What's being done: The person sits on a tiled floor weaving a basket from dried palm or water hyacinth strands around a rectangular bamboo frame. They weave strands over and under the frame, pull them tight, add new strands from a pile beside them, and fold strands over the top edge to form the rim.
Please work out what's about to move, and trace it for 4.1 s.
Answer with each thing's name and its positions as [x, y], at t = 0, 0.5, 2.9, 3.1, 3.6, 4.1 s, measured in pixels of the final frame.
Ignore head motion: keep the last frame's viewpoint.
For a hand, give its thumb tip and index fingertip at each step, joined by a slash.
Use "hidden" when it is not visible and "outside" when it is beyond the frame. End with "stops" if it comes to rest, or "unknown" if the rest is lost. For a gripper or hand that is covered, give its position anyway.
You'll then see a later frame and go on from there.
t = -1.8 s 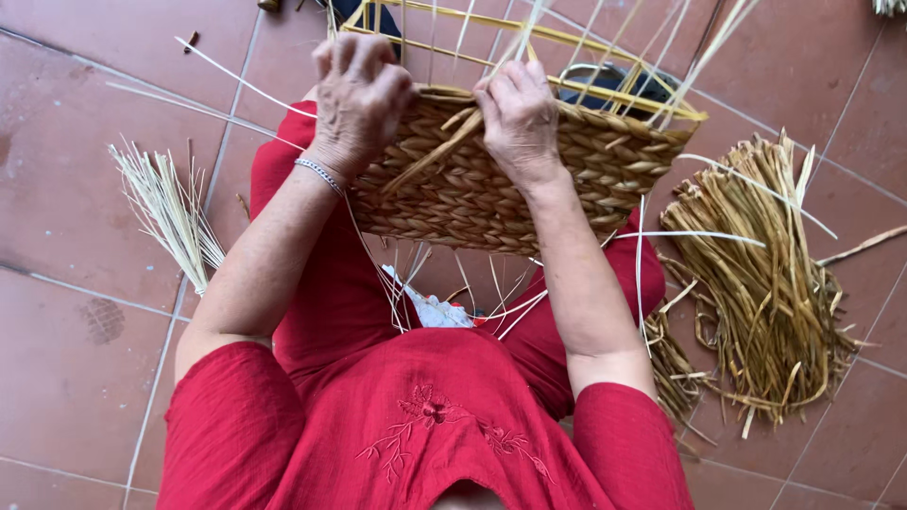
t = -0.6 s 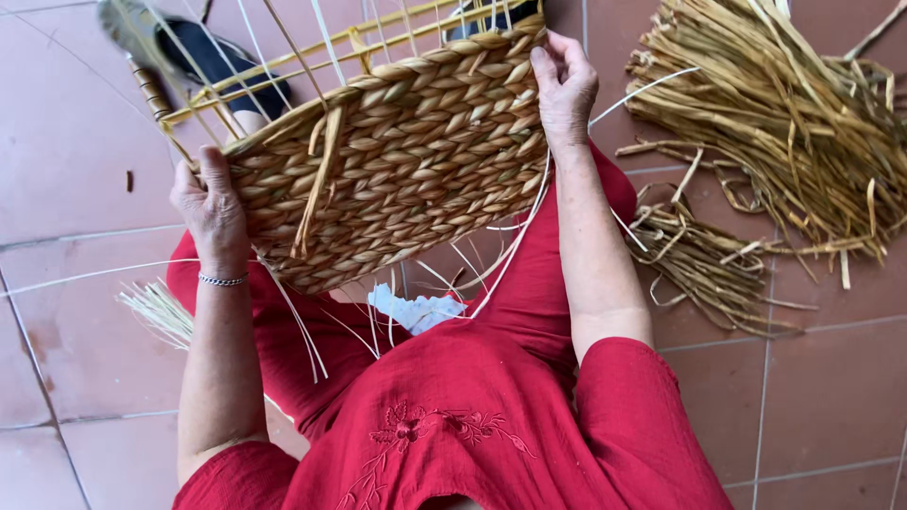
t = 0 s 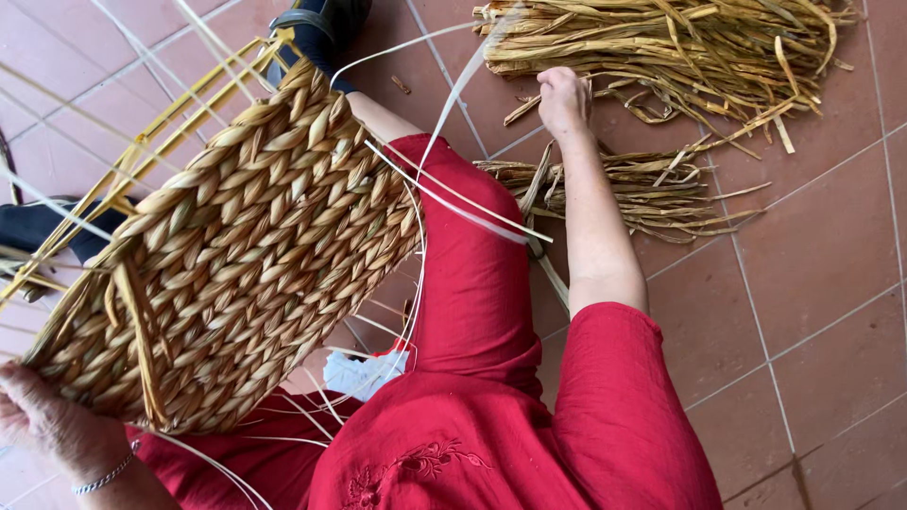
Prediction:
woven basket on rectangular frame: [234, 255] [231, 255] [182, 254] [182, 254] [182, 254] [204, 248]
left hand: [16, 386]/[45, 381] [10, 380]/[33, 370] outside outside outside unknown
right hand: [537, 74]/[533, 63] [528, 80]/[528, 59] [369, 447]/[386, 434] [395, 435]/[408, 414] [299, 382]/[276, 366] [138, 182]/[120, 170]

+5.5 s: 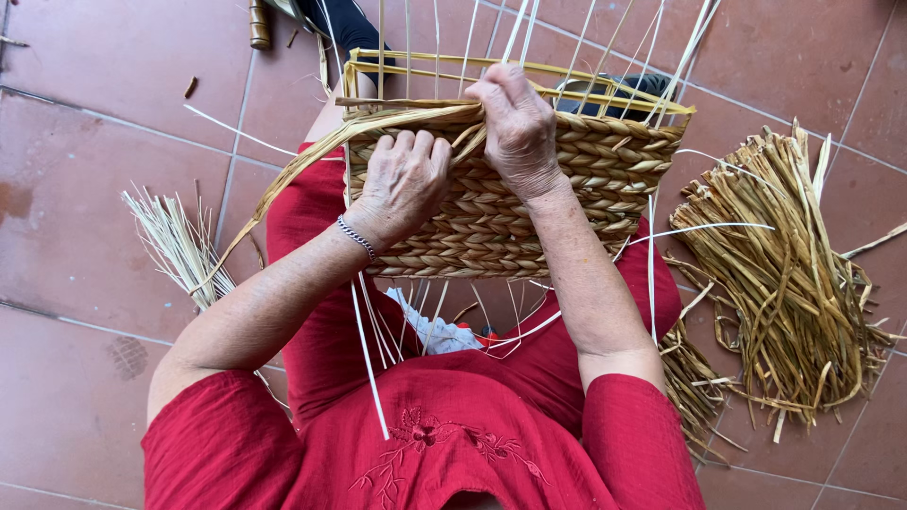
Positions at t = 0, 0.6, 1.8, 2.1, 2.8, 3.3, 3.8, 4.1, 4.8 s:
dried water hyacinth strand: [319, 149] [303, 162] [291, 180] [263, 175] [266, 177] [288, 177] [247, 75] [336, 87] [299, 87]
left hand: [445, 184]/[436, 158] [428, 95]/[428, 85] [458, 145]/[455, 137] [410, 115]/[422, 66] [398, 134]/[409, 116] [406, 175]/[414, 144] [378, 86]/[382, 66] [419, 97]/[419, 58] [425, 124]/[426, 120]
right hand: [488, 91]/[478, 83] [466, 142]/[467, 100] [458, 105]/[469, 94] [460, 118]/[461, 110] [461, 93]/[472, 84] [452, 110]/[451, 99] [450, 106]/[448, 93] [460, 99]/[455, 96] [443, 95]/[442, 92]

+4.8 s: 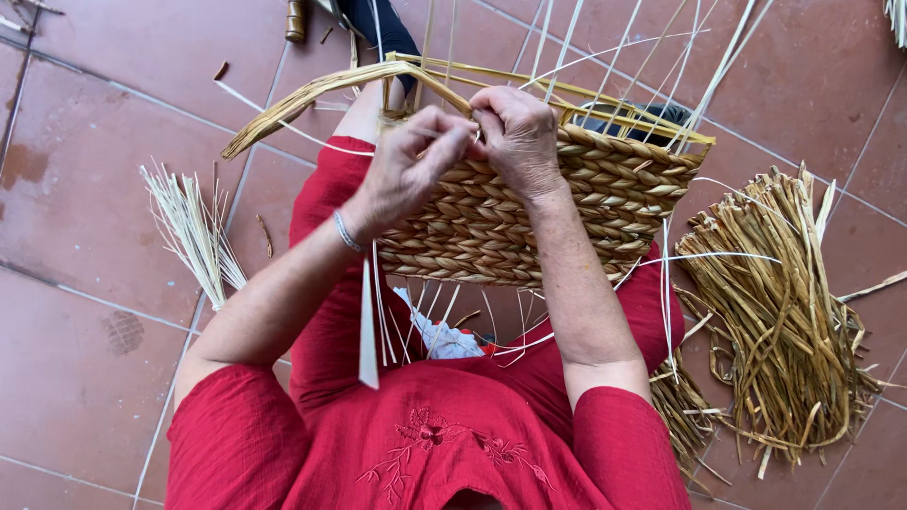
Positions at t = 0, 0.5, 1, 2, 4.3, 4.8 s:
dried water hyacinth strand: [340, 81] [289, 147] [327, 130] [305, 176] hidden hidden
left hand: [463, 130]/[462, 126] [389, 117]/[382, 103] [427, 161]/[418, 137] [447, 83]/[437, 84] unknown
right hand: [478, 105]/[478, 101] [477, 97]/[484, 108] [464, 107]/[459, 96] [465, 101]/[462, 89] [673, 300]/[688, 295] [675, 287]/[678, 288]

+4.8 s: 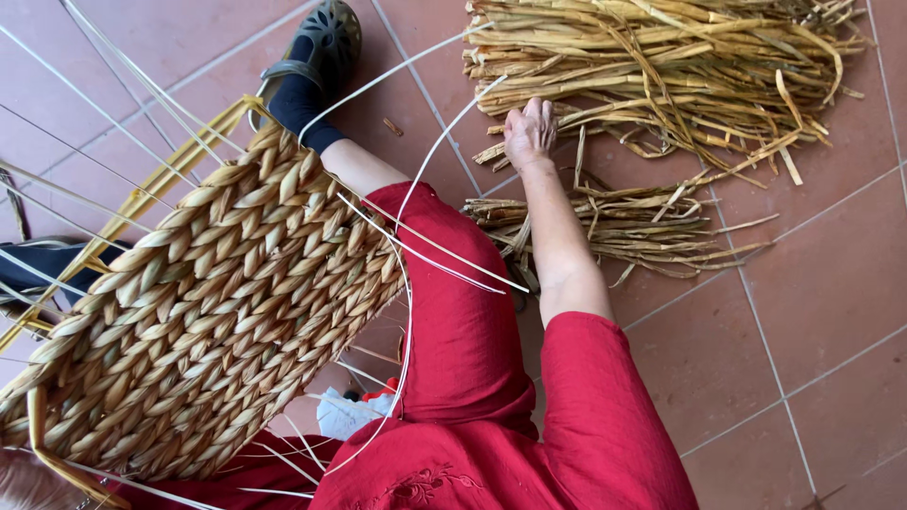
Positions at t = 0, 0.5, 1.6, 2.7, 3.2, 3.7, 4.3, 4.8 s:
woven basket on rectangular frame: hidden [204, 305] [151, 339] [151, 339] [151, 339] [143, 308] [116, 319] [153, 293]
dried water hyacinth strand: hidden [50, 453] [88, 455] [88, 455] [88, 455] [88, 455] [79, 424] [120, 410]
dried water hyacinth strand: hidden hidden [381, 166] outside outside outside outside outside
right hand: [504, 111]/[506, 110] outside [213, 266]/[205, 253] outside/[182, 501] [257, 364]/[263, 362] [34, 307]/outside [19, 339]/outside [22, 309]/[11, 310]

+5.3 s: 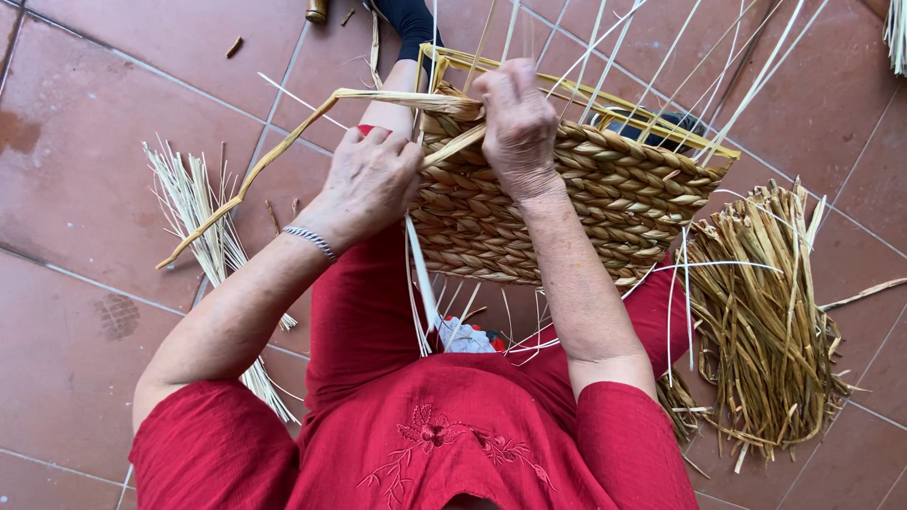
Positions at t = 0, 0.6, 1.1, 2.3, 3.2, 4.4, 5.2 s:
dried water hyacinth strand: [442, 152] [338, 56] [365, 66] [312, 97] [324, 90] [296, 134] [287, 136]
dried water hyacinth strand: [305, 125] [290, 135] [280, 150] [270, 196] [260, 199] [409, 51] [585, 19]
left hand: [416, 172]/[416, 152] [437, 112]/[449, 87] [443, 41]/[449, 50] [393, 145]/[381, 127] [440, 57]/[432, 50] [442, 86]/[466, 62] [431, 86]/[448, 64]
right hand: [489, 91]/[486, 81] [484, 100]/[479, 91] [489, 88]/[485, 77] [460, 81]/[450, 71] [457, 83]/[456, 73] [431, 93]/[447, 76] outside

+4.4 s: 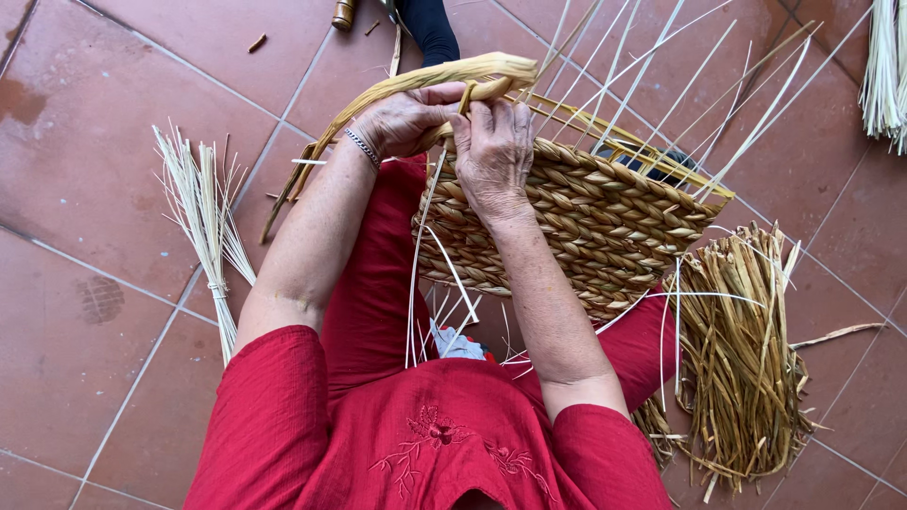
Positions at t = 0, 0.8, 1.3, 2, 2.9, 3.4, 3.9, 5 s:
dried water hyacinth strand: [326, 139] [314, 140] [338, 159] [410, 153] [337, 120] [337, 120] hidden [377, 16]
dried water hyacinth strand: [439, 74] [608, 65] [664, 153] [738, 241] [298, 41] [260, 51] hidden [550, 138]
left hand: [466, 109]/[490, 90] [454, 107]/[472, 89] [445, 104]/[454, 100] [429, 91]/[433, 94] [285, 16]/[293, 13] outside unknown
right hand: [457, 115]/[472, 101] [690, 39]/[635, 37] [742, 185]/[732, 176] [757, 255]/[762, 249] [706, 188]/[705, 186] [636, 169]/[638, 165] [470, 110]/[467, 99] [569, 149]/[580, 152]

